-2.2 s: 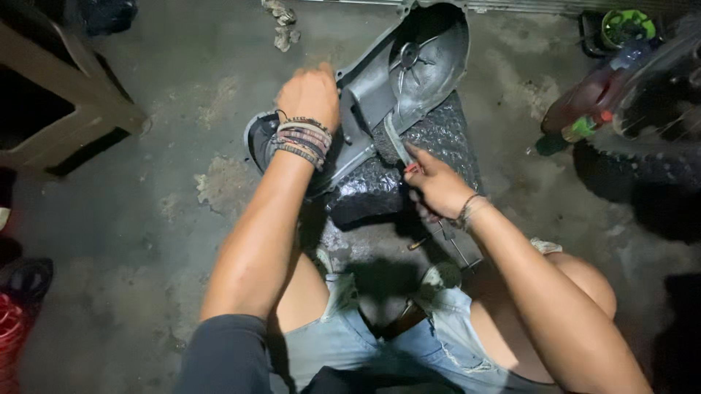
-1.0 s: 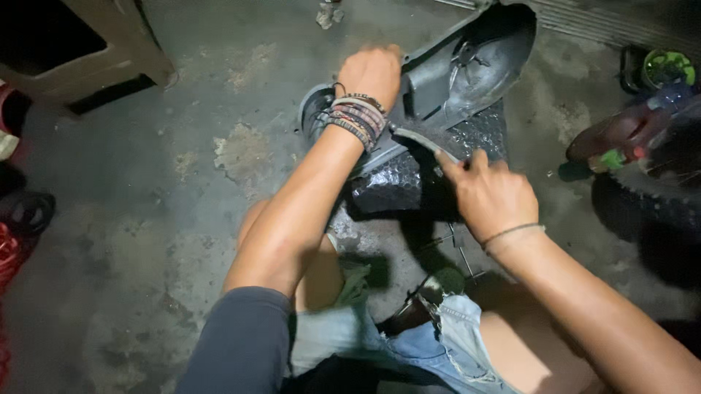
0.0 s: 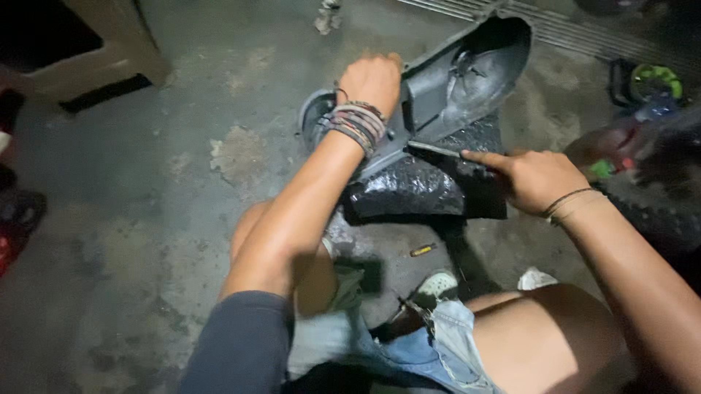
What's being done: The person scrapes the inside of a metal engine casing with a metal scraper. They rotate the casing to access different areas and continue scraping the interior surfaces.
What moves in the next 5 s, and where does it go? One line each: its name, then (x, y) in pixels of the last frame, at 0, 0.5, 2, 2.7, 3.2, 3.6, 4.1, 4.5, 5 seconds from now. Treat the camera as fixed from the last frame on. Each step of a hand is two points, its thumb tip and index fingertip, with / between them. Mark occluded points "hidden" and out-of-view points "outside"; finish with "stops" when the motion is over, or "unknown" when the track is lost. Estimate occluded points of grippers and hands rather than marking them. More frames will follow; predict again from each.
gray metal engine casing: (419, 101) (422, 102) (423, 99) (427, 105) (438, 104) (427, 104) stops
metal scraper brush with red handle: (458, 155) (475, 157) (506, 128) (481, 152) (483, 151) (480, 149) (492, 137) (494, 138) (510, 131)
left hand: (385, 71)/(389, 73) (386, 74)/(391, 78) (386, 73)/(382, 80) (397, 74)/(394, 82) (414, 72)/(406, 81) (400, 75)/(397, 83) (406, 73)/(399, 83) (402, 71)/(395, 82) (406, 76)/(399, 85)
right hand: (495, 182)/(465, 153) (498, 179)/(483, 156) (525, 135)/(536, 157) (495, 155)/(508, 180) (502, 160)/(506, 185) (508, 181)/(487, 158) (523, 165)/(508, 155) (518, 160)/(514, 156) (535, 158)/(530, 164)

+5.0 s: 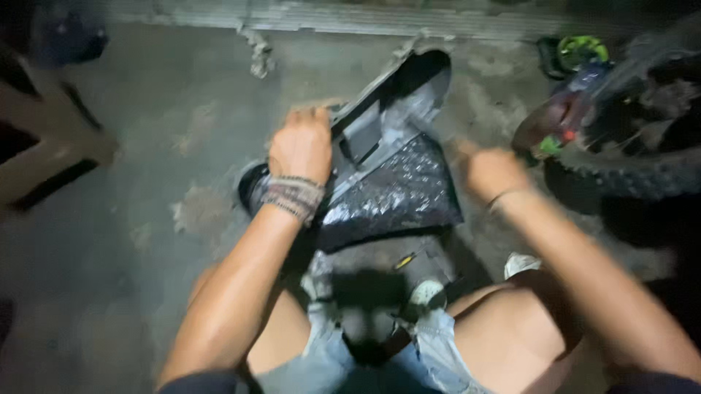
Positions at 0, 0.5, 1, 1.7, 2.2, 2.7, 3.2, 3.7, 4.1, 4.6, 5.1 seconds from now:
gray metal engine casing: (354, 137) (355, 136) (354, 141) (353, 138) (330, 126) (345, 121) (346, 127) (347, 131) (347, 129) (344, 134) (338, 150)
metal scraper brush with red handle: (440, 140) (434, 139) (433, 140) (449, 120) (464, 170) (440, 147) (447, 156) (447, 157) (448, 149) (417, 156) (419, 136)
left hand: (322, 118)/(319, 127) (322, 117)/(321, 125) (320, 121)/(319, 125) (318, 120)/(318, 127) (298, 78)/(301, 94) (329, 79)/(326, 93) (337, 106)/(328, 99) (330, 92)/(333, 104) (328, 101)/(330, 102) (318, 100)/(316, 107) (300, 129)/(301, 132)
right hand: (468, 162)/(468, 166) (461, 157)/(461, 157) (455, 165)/(451, 151) (463, 148)/(460, 126) (482, 195)/(469, 167) (455, 166)/(443, 148) (464, 171)/(452, 159) (454, 164)/(447, 166) (459, 161)/(461, 151) (433, 183)/(420, 161) (434, 162)/(427, 149)

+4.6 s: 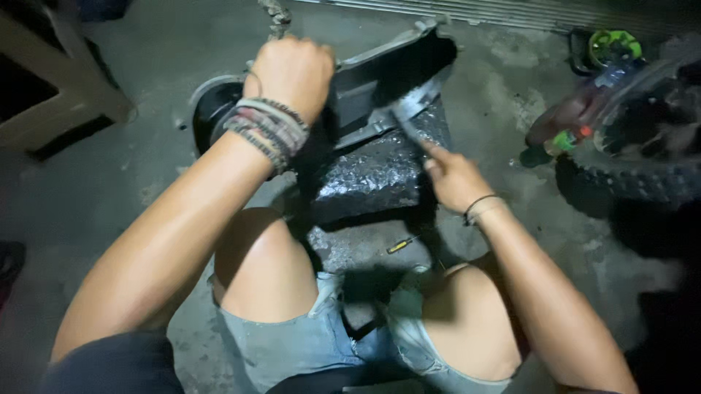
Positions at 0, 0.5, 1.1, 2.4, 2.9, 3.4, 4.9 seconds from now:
gray metal engine casing: (342, 104) (335, 120) (338, 120) (348, 130) (347, 127) (342, 121) (340, 126)
metal scraper brush with red handle: (416, 136) (420, 116) (393, 160) (428, 153) (390, 172) (401, 162) (422, 129)
left hand: (318, 65)/(316, 73) (298, 94)/(299, 98) (303, 97)/(307, 102) (319, 112)/(320, 114) (312, 111)/(315, 114) (303, 107)/(306, 110) (298, 101)/(301, 113)
right hand: (429, 165)/(420, 142) (433, 143)/(428, 130) (406, 178)/(396, 161) (439, 174)/(440, 158) (414, 201)/(397, 178) (427, 192)/(412, 183) (436, 151)/(431, 133)

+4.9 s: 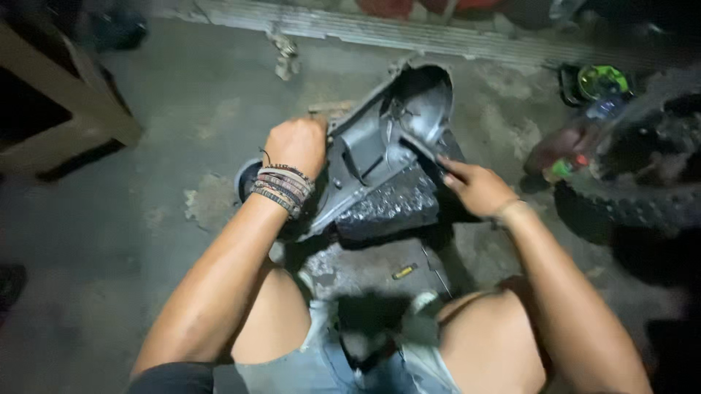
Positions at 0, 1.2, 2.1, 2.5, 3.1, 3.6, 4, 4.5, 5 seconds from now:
gray metal engine casing: (353, 153) (346, 69) (382, 153) (375, 153) (377, 148) (369, 134) (348, 73) (379, 63) (374, 59)
metal scraper brush with red handle: (432, 156) (544, 153) (542, 127) (526, 127) (517, 124) (511, 125) (465, 138) (453, 20) (481, 15)
left hand: (313, 129)/(316, 141) (364, 49)/(352, 52) (369, 118)/(359, 106) (359, 124)/(354, 107) (319, 107)/(300, 85) (262, 124)/(255, 130) outside outside (345, 58)/(336, 42)
right hand: (445, 177)/(440, 160) (549, 178)/(550, 154) (510, 158)/(528, 162) (503, 154)/(520, 161) (498, 153)/(513, 158) (488, 164)/(501, 157) (440, 172)/(450, 163) (423, 77)/(455, 61) (437, 46)/(465, 53)

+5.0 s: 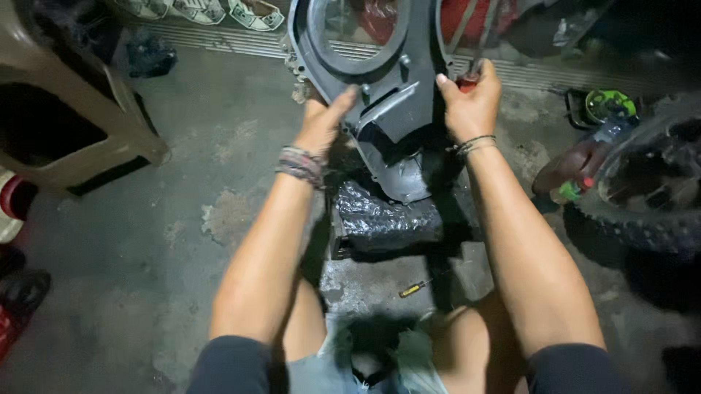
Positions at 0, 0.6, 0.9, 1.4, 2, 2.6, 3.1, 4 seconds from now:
gray metal engine casing: (381, 88) (384, 113) (376, 109) (375, 108) (367, 108) stops
metal scraper brush with red handle: (480, 49) (445, 206) (418, 186) (428, 179) (422, 182) (405, 179) (405, 181) (408, 205)
left hand: (354, 88)/(347, 73) (344, 79)/(344, 69) (330, 75)/(318, 88) (327, 73)/(312, 83) (317, 89)/(314, 77) (322, 79)/(311, 84) (326, 91)/(314, 78) (321, 84)/(316, 92)
right hand: (440, 76)/(466, 82) (450, 233)/(461, 208) (415, 211)/(425, 195) (426, 198)/(429, 203) (419, 196)/(405, 202) (395, 189)/(397, 198) (399, 188)/(399, 203) (407, 224)/(415, 228)

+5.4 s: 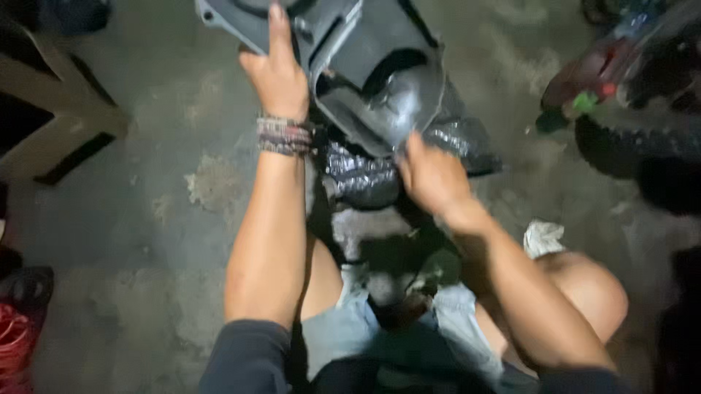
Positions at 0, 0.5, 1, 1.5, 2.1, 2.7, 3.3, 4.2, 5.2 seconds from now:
gray metal engine casing: (348, 46) (328, 39) (329, 35) (341, 27) (344, 32) (342, 39) (356, 37) (379, 36) (378, 42)
metal scraper brush with red handle: (396, 140) (373, 140) (379, 139) (377, 145) (404, 129) (415, 145) (459, 123) (433, 151) (428, 159)
left hand: (279, 50)/(273, 8) (249, 48)/(249, 4) (262, 57)/(262, 9) (281, 12)/(285, 16) (282, 15)/(286, 22) (281, 40)/(264, 25) (303, 25)/(302, 70) (347, 19)/(330, 72) (337, 33)/(339, 66)
right hand: (399, 160)/(412, 145) (367, 161)/(367, 178) (381, 162)/(377, 173) (373, 166)/(370, 180) (425, 150)/(437, 140) (429, 152)/(429, 165) (478, 136)/(490, 138) (470, 201)/(439, 155) (451, 197)/(429, 163)

